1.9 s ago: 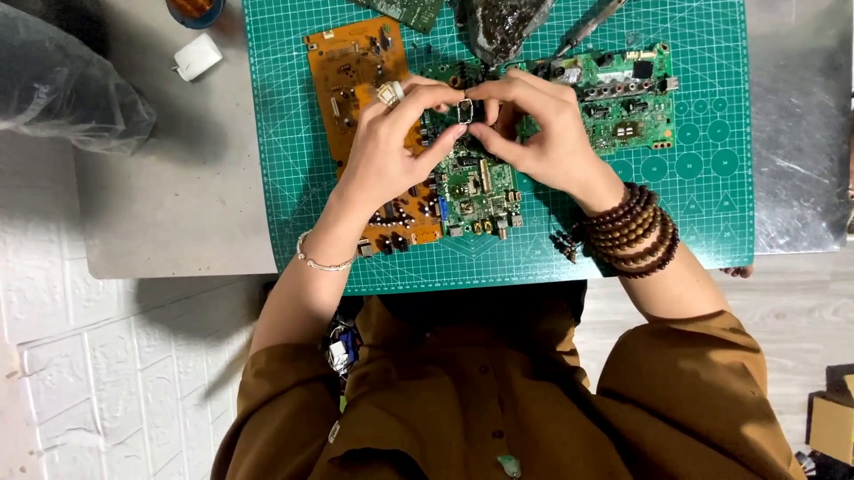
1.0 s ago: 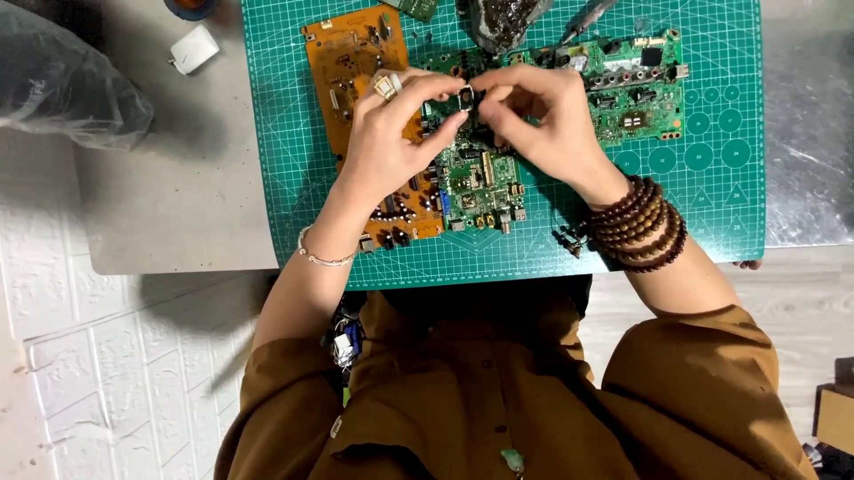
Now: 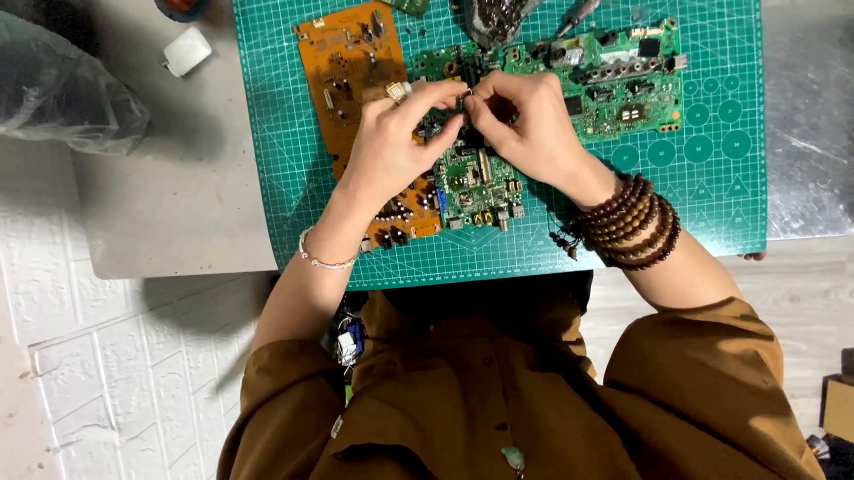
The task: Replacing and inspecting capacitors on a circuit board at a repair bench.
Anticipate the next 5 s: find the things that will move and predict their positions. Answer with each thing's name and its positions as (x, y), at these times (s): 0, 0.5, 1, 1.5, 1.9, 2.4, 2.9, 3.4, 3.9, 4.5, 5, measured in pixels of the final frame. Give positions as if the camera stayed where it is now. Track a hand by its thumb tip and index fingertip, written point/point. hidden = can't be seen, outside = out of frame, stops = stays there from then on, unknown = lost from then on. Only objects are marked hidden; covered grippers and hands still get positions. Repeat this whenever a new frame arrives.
left hand: (461, 123)/(464, 86) (460, 105)/(462, 98) (451, 102)/(453, 105) (452, 101)/(452, 96) (448, 94)/(448, 95) (448, 89)/(450, 86) (451, 92)/(458, 92) (451, 98)/(458, 102) (449, 97)/(458, 103) (454, 113)/(459, 121) (452, 105)/(454, 119)
right hand: (468, 99)/(471, 116) (459, 120)/(471, 126) (470, 113)/(467, 116) (457, 106)/(472, 117) (461, 107)/(458, 115) (468, 108)/(461, 100) (470, 98)/(466, 94) (472, 91)/(474, 108) (472, 103)/(466, 94) (473, 101)/(470, 126) (473, 90)/(467, 122)

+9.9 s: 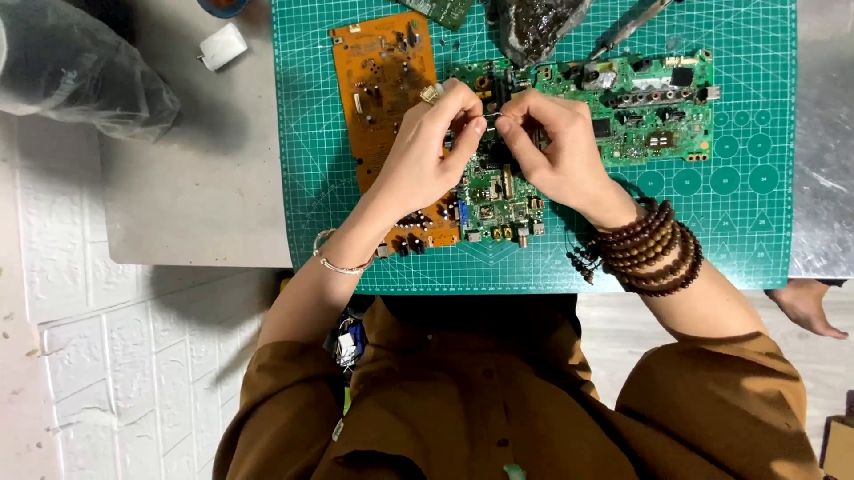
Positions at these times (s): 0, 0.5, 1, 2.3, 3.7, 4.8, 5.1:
left hand: (484, 121)/(474, 128) (485, 118)/(476, 129) (494, 124)/(490, 116) (496, 135)/(501, 99) (481, 118)/(480, 123) (470, 132)/(475, 132) (472, 130)/(474, 133)

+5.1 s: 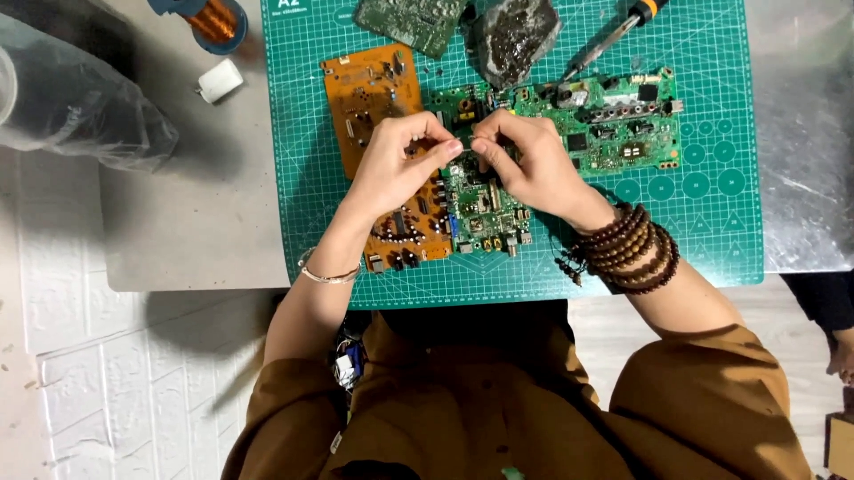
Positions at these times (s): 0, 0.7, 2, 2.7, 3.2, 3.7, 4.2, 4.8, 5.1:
small black component with metal leads: (467, 143) (474, 133) (470, 131) (474, 131) (473, 127) (474, 127) stops
left hand: (457, 147)/(459, 150) (466, 140)/(472, 138) (462, 124)/(464, 121) (465, 129)/(469, 127) (464, 128)/(468, 127) (463, 128)/(467, 128) (464, 129)/(467, 128) (469, 134)/(476, 132) (470, 133)/(479, 125)
right hand: (473, 142)/(476, 156) (481, 132)/(486, 152) (472, 141)/(471, 153) (477, 136)/(478, 150) (479, 136)/(473, 134) (482, 132)/(477, 131) stops

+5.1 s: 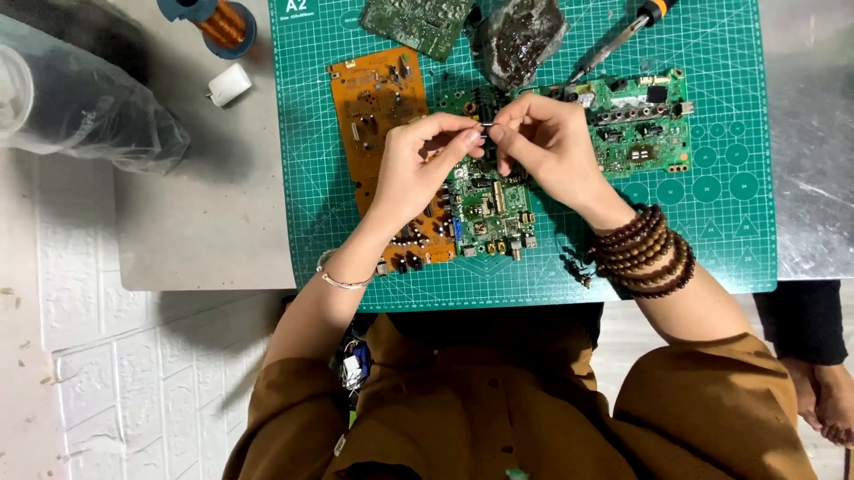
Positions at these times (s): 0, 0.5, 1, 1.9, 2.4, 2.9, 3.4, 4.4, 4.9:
left hand: (473, 138)/(482, 129) (473, 136)/(479, 127) (470, 139)/(481, 137) (475, 149)/(484, 142) (476, 139)/(476, 129) (478, 141)/(476, 124) (472, 135)/(469, 130) stops

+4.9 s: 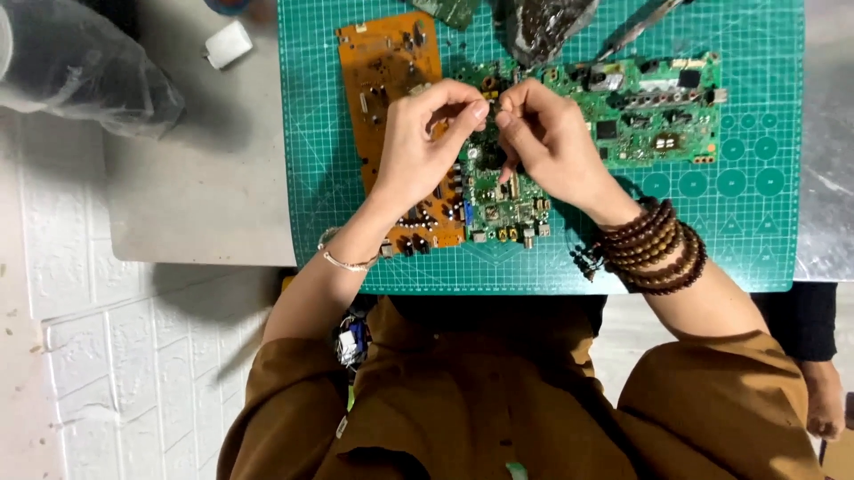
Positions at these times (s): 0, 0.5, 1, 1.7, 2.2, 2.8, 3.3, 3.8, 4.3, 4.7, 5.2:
left hand: (486, 109)/(487, 112) (485, 110)/(486, 119) (488, 115)/(491, 117) (484, 121)/(483, 128) (485, 117)/(485, 120) (480, 113)/(477, 118) (482, 112)/(481, 118) (477, 107)/(483, 117) (484, 121)/(486, 129) (478, 112)/(482, 119) (485, 117)/(489, 121)
right hand: (499, 117)/(500, 131) (496, 121)/(503, 132) (501, 122)/(509, 134) (496, 131)/(511, 141) (500, 115)/(506, 123) (497, 120)/(503, 125) (498, 113)/(506, 122) (505, 114)/(502, 111) (498, 128)/(495, 131) (499, 123)/(504, 137) (502, 118)/(504, 135)

